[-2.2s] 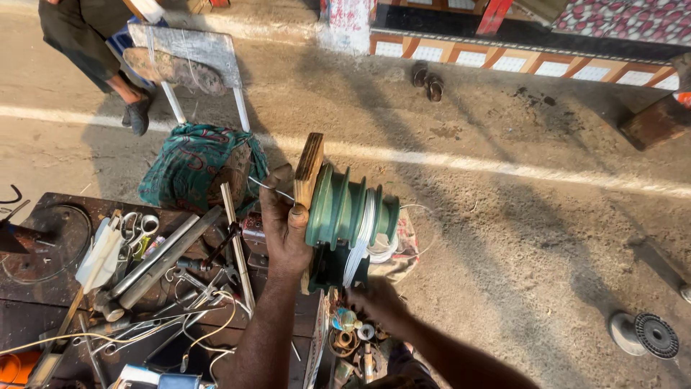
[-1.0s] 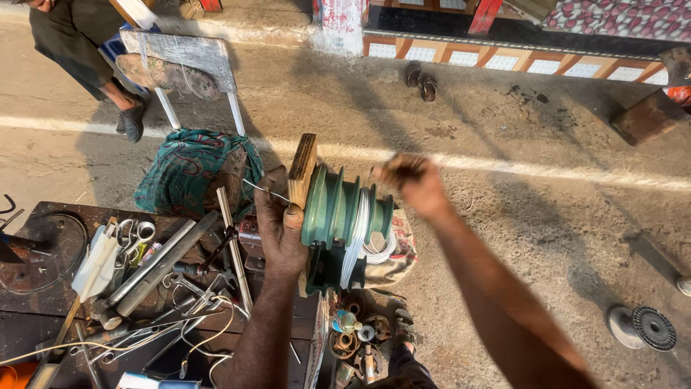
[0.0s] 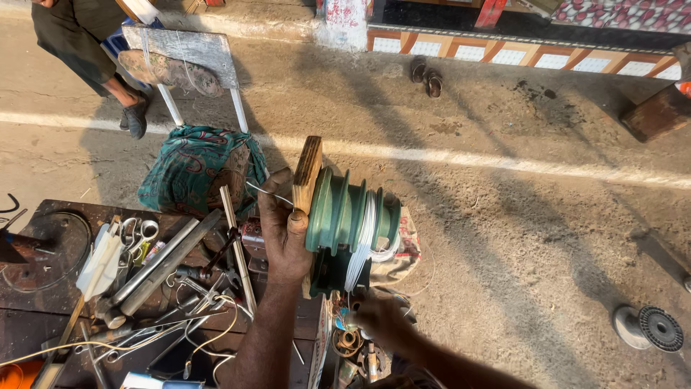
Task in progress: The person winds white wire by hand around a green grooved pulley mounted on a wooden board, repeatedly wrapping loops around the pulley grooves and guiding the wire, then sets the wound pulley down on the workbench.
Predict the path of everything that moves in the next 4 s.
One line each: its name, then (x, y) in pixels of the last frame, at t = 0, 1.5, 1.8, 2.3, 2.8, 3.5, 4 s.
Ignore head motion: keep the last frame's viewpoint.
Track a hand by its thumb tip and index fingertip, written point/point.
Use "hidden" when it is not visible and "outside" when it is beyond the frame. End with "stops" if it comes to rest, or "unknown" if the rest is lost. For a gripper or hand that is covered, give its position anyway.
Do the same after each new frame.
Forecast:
green grooved pulley on wooden board: (339, 218) (338, 218) (337, 219) (339, 215) (341, 209) (314, 207) (311, 204)
white wire: (363, 238) (362, 239) (361, 238) (364, 234) (362, 234) (344, 215) (343, 215)
left hand: (298, 218)/(288, 174) (297, 218)/(288, 174) (298, 217)/(289, 174) (301, 211)/(289, 171) (297, 245)/(260, 227) (342, 259)/(329, 250) (345, 254)/(345, 242)
right hand: (351, 310)/(363, 322) (357, 325)/(365, 326) (396, 173)/(406, 174) (355, 319)/(363, 322) (382, 171)/(389, 173) (362, 166)/(373, 172) (364, 167)/(372, 177)

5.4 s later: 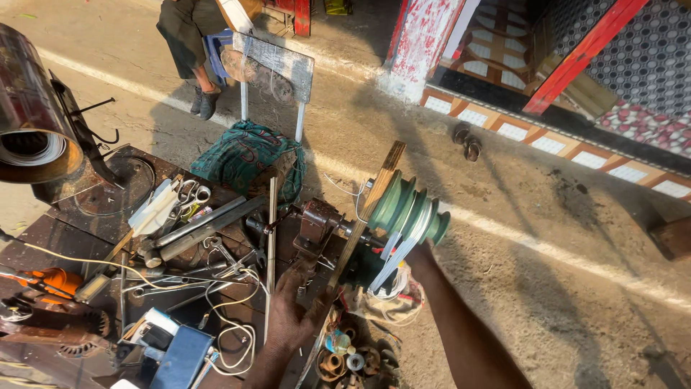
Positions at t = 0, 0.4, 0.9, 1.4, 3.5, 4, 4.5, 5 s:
green grooved pulley on wooden board: (393, 216) (396, 216) (402, 217) (397, 219) (391, 225) (387, 223) (390, 224) (401, 229)
white wire: (404, 246) (405, 246) (416, 251) (405, 248) (396, 258) (391, 255) (396, 251) (413, 266)
left hand: (328, 289)/(314, 261) (369, 244)/(352, 193) (377, 253)/(365, 199) (367, 251)/(354, 222) (362, 253)/(342, 230) (359, 250)/(346, 226) (362, 251)/(350, 226) (366, 253)/(352, 229)
right hand: (396, 234)/(393, 232) (385, 275)/(382, 280) (358, 313)/(365, 323) (445, 183)/(461, 188) (353, 319)/(352, 325) (444, 202)/(451, 190) (366, 318)/(381, 321) (349, 326)/(348, 318)

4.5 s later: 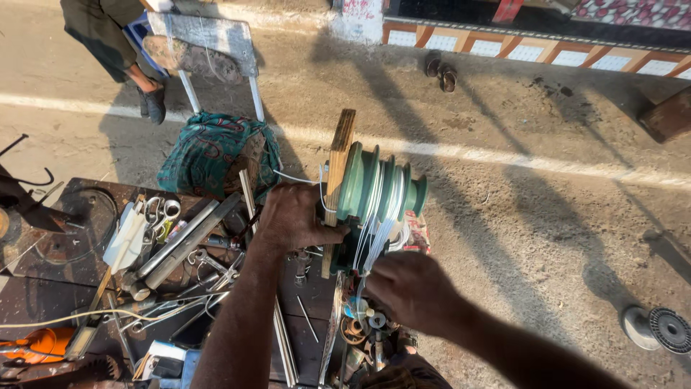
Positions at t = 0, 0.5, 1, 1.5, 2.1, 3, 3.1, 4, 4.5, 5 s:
green grooved pulley on wooden board: (367, 191) (380, 194) (387, 195) (388, 194) (373, 186) (369, 189) stops
white wire: (381, 218) (407, 220) (426, 226) (407, 218) (389, 214) (384, 215) (386, 217) (387, 221) (383, 216) (382, 217)
right hand: (366, 296)/(382, 295) (358, 296)/(355, 288) (359, 299)/(352, 280) (365, 364)/(363, 354) (421, 162)/(399, 148) (398, 182)/(395, 164) (365, 255)/(363, 264) (355, 296)/(355, 302) (424, 152)/(418, 136) (369, 282)/(383, 289)

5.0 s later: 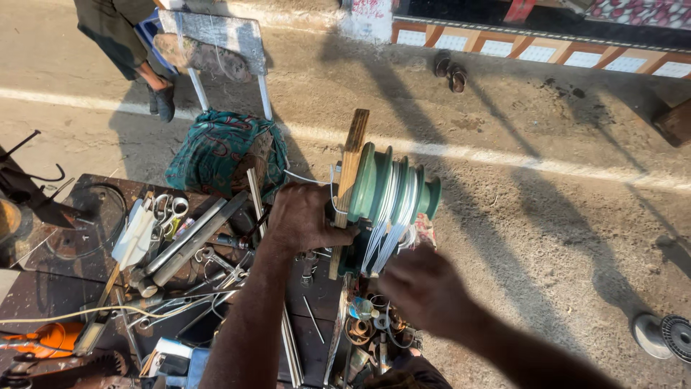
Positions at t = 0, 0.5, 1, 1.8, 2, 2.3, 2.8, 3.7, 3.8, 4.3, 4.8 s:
right hand: (377, 284)/(392, 292) (367, 257)/(370, 270) (428, 134)/(445, 137) (418, 144)/(425, 147) (387, 225)/(382, 231) (388, 276)/(395, 279) (372, 282)/(374, 284) (366, 300)/(377, 306) (383, 278)/(391, 282) (367, 274)/(373, 280) (415, 145)/(421, 143)

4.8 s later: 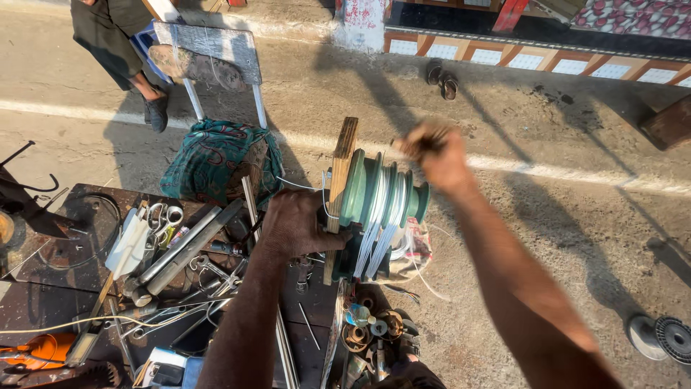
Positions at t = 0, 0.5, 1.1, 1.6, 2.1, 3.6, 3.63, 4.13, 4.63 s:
left hand: (344, 237)/(328, 210) (345, 236)/(323, 217) (345, 237)/(321, 219) (344, 234)/(328, 211) (345, 236)/(329, 213) (344, 236)/(318, 223) (345, 236)/(318, 222) (346, 237)/(323, 220) (345, 238)/(324, 217)
right hand: (403, 150)/(409, 149) (385, 272)/(387, 269) (357, 308)/(367, 312) (371, 234)/(374, 233) (405, 174)/(417, 173) (405, 193)/(410, 197) (410, 170)/(420, 173) (359, 318)/(369, 319) (384, 234)/(376, 236)

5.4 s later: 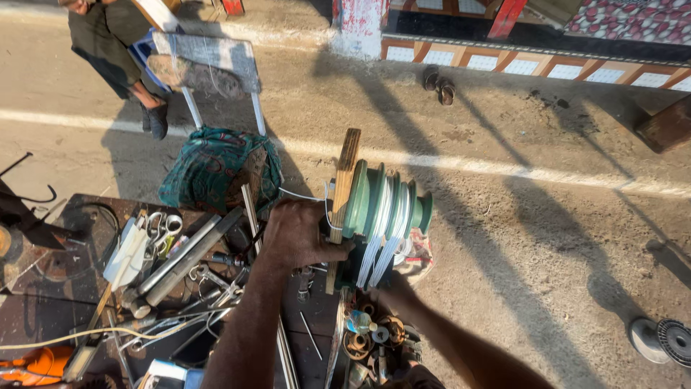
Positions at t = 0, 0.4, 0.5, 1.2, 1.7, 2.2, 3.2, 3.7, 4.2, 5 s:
right hand: (364, 271)/(371, 286) (418, 191)/(418, 192) (411, 157)/(416, 156) (402, 146)/(416, 151) (378, 289)/(387, 297) (367, 293)/(369, 297) (388, 257)/(389, 263) (363, 308)/(372, 318) (397, 174)/(397, 179) (389, 209)/(380, 202)

